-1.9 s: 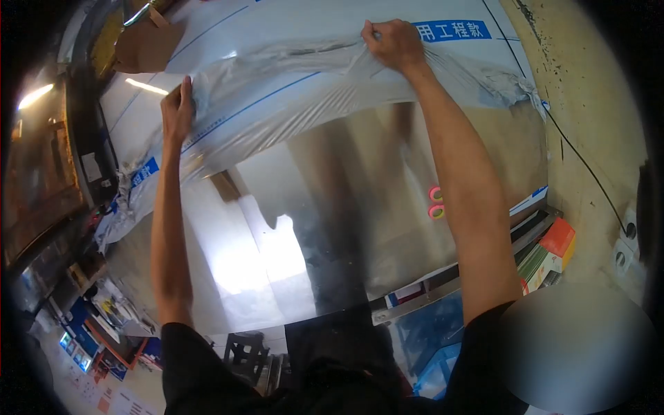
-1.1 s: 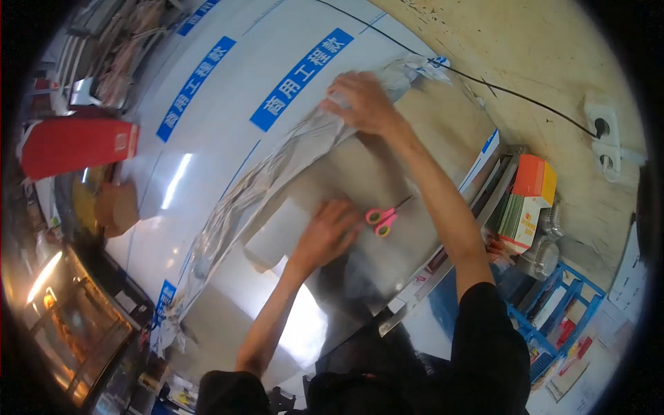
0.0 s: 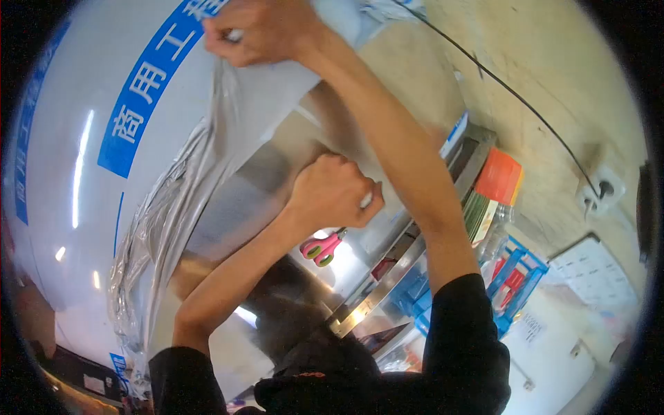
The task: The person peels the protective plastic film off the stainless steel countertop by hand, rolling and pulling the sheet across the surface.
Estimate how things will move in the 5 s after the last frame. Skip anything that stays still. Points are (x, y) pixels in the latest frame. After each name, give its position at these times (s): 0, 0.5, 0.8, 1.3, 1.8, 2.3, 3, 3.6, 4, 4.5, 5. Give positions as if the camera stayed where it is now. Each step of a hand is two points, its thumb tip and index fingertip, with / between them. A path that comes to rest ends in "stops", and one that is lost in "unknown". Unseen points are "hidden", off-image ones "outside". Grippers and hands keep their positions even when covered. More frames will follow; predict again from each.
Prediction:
protective plastic film: (207, 156) (235, 138) (226, 143) (229, 123) (218, 122) (231, 159) (226, 132) (221, 126) (218, 120) (224, 116) (220, 135)
left hand: (372, 188)/(346, 195) (371, 190)/(344, 202) (375, 190)/(347, 201) (376, 190)/(349, 202) (371, 186)/(347, 198) (258, 159)/(224, 135) (245, 147)/(238, 119) (236, 140)/(227, 111) (232, 142)/(228, 111) (241, 163)/(209, 132) (227, 180)/(206, 139)
right hand: (203, 33)/(237, 32) (363, 19)/(357, 20) outside/(358, 1) outside outside (288, 112)/(279, 89) (263, 122)/(254, 105) (270, 106)/(255, 97) (259, 126)/(243, 98) (244, 108)/(231, 79) (238, 138)/(222, 118)

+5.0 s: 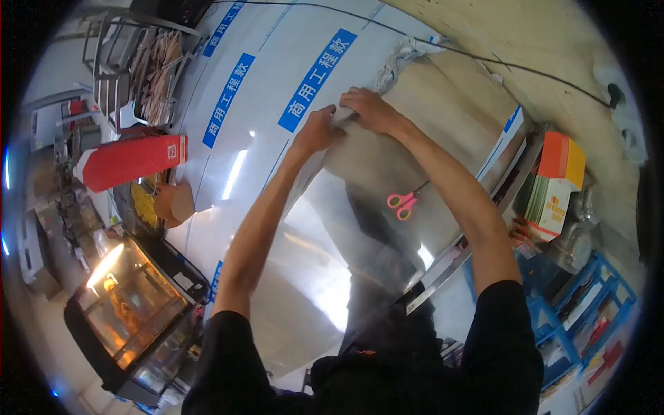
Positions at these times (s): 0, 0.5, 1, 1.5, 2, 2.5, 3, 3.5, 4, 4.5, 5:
protective plastic film: (340, 117) (319, 151) (298, 171) (293, 189) (282, 192) (274, 207) (268, 216) (265, 227) (255, 240) (254, 248) (250, 266)
left hand: (342, 137)/(334, 119) (319, 163)/(314, 158) (297, 186)/(285, 176) (295, 202)/(287, 194) (286, 203)/(278, 195) (276, 226)/(265, 212) (272, 234)/(263, 222) (266, 241)/(260, 227) (256, 253)/(252, 249) (256, 258)/(253, 252) (241, 273)/(239, 268)
right hand: (350, 121)/(341, 109) (338, 133)/(321, 137) (331, 147)/(315, 138) (305, 193)/(296, 182) (296, 182)/(287, 180) (292, 196)/(281, 190) (278, 212)/(271, 208) (273, 222)/(260, 222) (263, 235)/(254, 235) (257, 243)/(248, 241) (255, 255)/(245, 253)

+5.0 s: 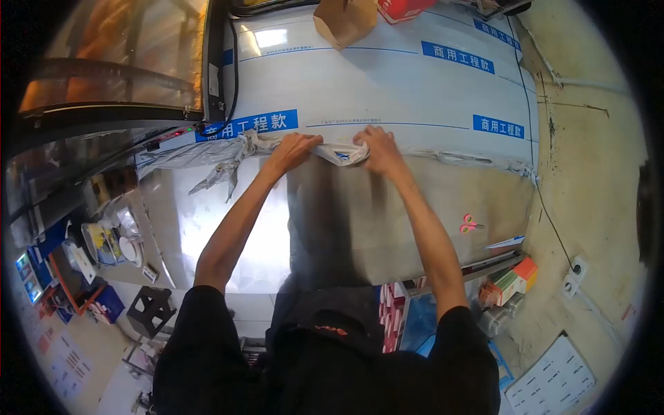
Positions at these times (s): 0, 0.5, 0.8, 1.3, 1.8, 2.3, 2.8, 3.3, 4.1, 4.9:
protective plastic film: (340, 154) (337, 135) (336, 129) (284, 138) (278, 143) (275, 132) (255, 143) (223, 153) (155, 189) (164, 167)
left hand: (308, 147)/(316, 142) (307, 135)/(318, 127) (307, 130)/(317, 122) (263, 149)/(261, 133) (263, 146)/(261, 133) (254, 140)/(258, 128) (242, 172)/(238, 138) (191, 167)/(185, 152) (143, 196)/(133, 189) (143, 195)/(136, 190)
right hand: (367, 153)/(359, 141) (356, 136)/(352, 128) (360, 132)/(351, 120) (304, 141)/(300, 126) (286, 149)/(288, 139) (290, 134)/(284, 125) (273, 156)/(262, 136) (239, 159)/(231, 147) (170, 203)/(158, 187) (142, 175)/(140, 172)

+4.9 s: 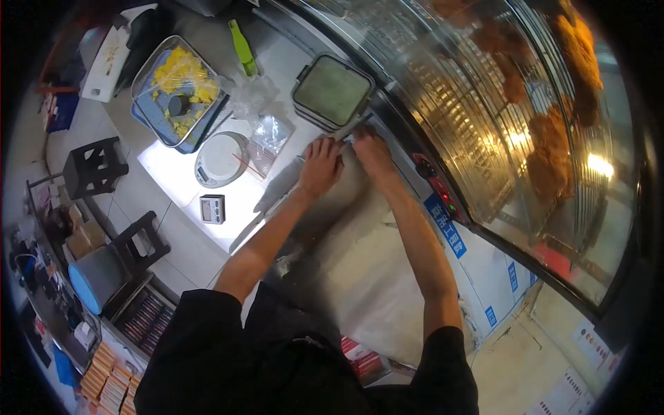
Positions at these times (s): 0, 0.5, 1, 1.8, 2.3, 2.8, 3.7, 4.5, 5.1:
protective plastic film: (407, 192) (411, 197) (448, 243) (414, 187) (416, 203) (425, 198) (415, 203) (412, 199) (407, 194)
right hand: (357, 142)/(357, 134) (351, 155)/(352, 157) (369, 158)/(378, 157) (362, 142)/(366, 140) (364, 137)/(371, 132) (362, 138)/(363, 134) (365, 136)/(367, 123) (359, 139)/(360, 136) (358, 139)/(357, 138)

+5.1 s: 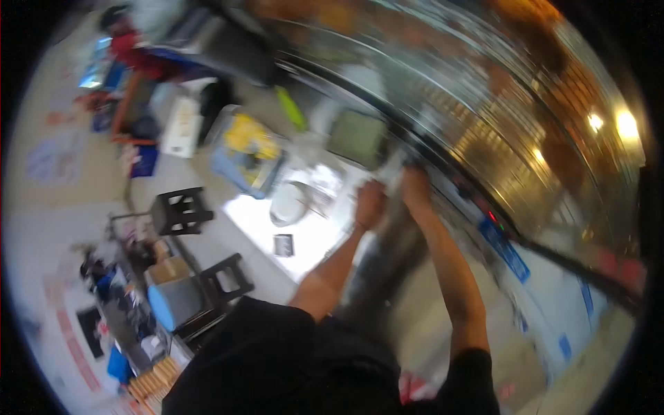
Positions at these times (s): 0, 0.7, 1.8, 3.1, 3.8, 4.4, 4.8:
protective plastic film: (456, 220) (461, 233) (465, 237) (462, 230) (469, 233) (434, 209) (467, 234)
left hand: (384, 197)/(384, 188) (388, 200)/(385, 186) (398, 175)/(401, 166) (404, 171)/(402, 158) (401, 172)/(402, 158) (399, 176)/(399, 157) (397, 173)/(397, 155)
right hand: (403, 174)/(403, 174) (403, 169)/(403, 170) (410, 174)/(412, 170) (413, 171)/(413, 158) (407, 170)/(408, 164) (414, 172)/(426, 178) (409, 172)/(412, 159)

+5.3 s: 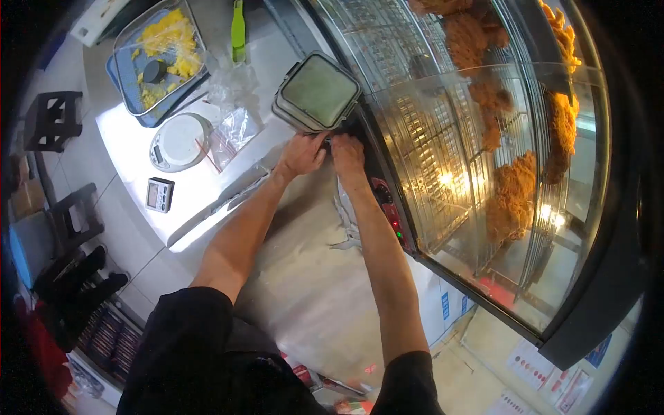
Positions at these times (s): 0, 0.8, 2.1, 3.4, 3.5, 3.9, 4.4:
protective plastic film: (347, 216) (352, 228) (354, 223) (346, 217) stops
left hand: (320, 148)/(328, 130) (324, 150)/(330, 132) (331, 163)/(330, 152) (327, 165)/(334, 143) (327, 165)/(333, 142) (327, 167)/(331, 142) (333, 164)/(337, 139)
right hand: (335, 144)/(335, 143) (335, 155)/(341, 156) (343, 161)/(349, 159) (339, 148)/(343, 152) (340, 149)/(342, 153) (339, 152)/(341, 156) (339, 153)/(346, 148)

